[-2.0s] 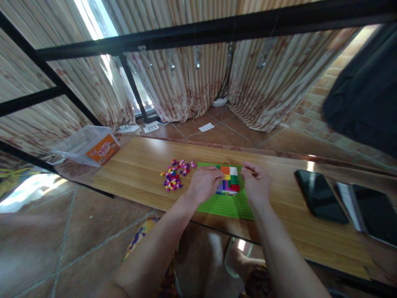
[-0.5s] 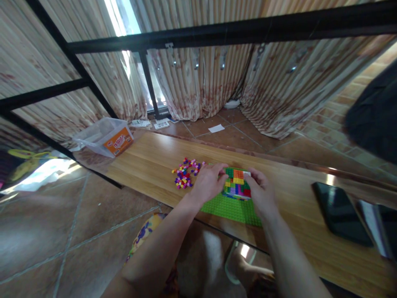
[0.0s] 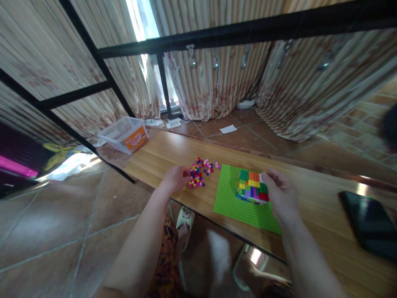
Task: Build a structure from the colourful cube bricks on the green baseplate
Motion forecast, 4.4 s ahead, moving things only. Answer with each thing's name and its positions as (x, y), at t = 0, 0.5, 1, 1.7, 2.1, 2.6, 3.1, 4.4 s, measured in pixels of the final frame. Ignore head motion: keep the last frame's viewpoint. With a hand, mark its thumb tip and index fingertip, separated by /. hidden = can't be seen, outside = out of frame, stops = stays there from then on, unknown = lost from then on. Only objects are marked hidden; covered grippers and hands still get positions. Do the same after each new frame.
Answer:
small yellow cube brick: hidden hidden hidden (189, 181) (209, 173) (257, 184) (260, 183) (253, 182)
left hand: (190, 179)/(190, 180) (189, 174)/(189, 177) (182, 183)/(184, 182) (189, 184)/(192, 183) (208, 178)/(209, 180) (253, 185)/(257, 189) (258, 185)/(261, 186) (242, 179)/(247, 174)

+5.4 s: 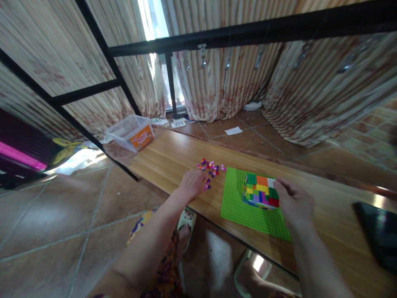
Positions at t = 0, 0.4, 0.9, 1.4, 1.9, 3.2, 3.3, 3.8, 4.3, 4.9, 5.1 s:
small yellow cube brick: hidden (231, 177) (268, 188) (268, 188) (268, 187) (263, 189) stops
small green cube brick: hidden hidden hidden hidden hidden hidden hidden (207, 176) (248, 183) hidden hidden
left hand: (204, 183)/(206, 185) (228, 179)/(231, 182) (263, 192)/(265, 196) (262, 189)/(271, 184) (262, 191)/(270, 182) (197, 186)/(202, 186) (198, 187)/(202, 188) (206, 181)/(207, 183) (248, 186)/(253, 188) (252, 191)/(256, 193) (253, 190)/(256, 191)
right hand: (275, 182)/(274, 179) (275, 181)/(273, 178) (274, 181)/(272, 179) (275, 182)/(271, 180) (267, 189)/(271, 178) (274, 182)/(276, 176) (272, 182)/(274, 176) (270, 180)/(272, 175) unknown

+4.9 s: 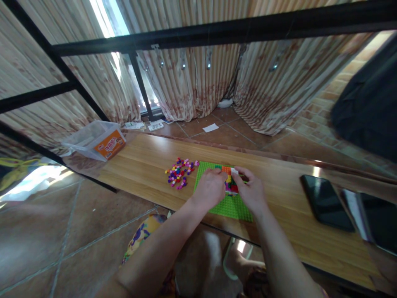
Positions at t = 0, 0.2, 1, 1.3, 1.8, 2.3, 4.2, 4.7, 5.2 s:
left hand: (222, 182)/(225, 183) (222, 181)/(226, 182) (223, 181)/(226, 170) (200, 171)/(203, 163) (166, 176)/(166, 172) (169, 168)/(172, 167) (221, 180)/(224, 170) (222, 180)/(226, 171) (182, 163)/(186, 163)
right hand: (234, 172)/(233, 169) (233, 173)/(233, 169) (227, 178)/(232, 167) (227, 177)/(234, 167) (236, 171)/(240, 165) (236, 170)/(240, 165) unknown

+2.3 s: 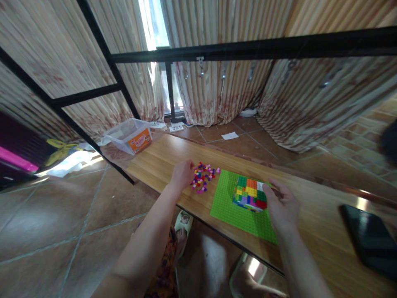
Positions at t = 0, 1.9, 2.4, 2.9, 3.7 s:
left hand: (192, 170)/(194, 170) (245, 191)/(249, 181) (246, 192)/(251, 183) (205, 167)/(208, 168) (202, 171)/(203, 171)

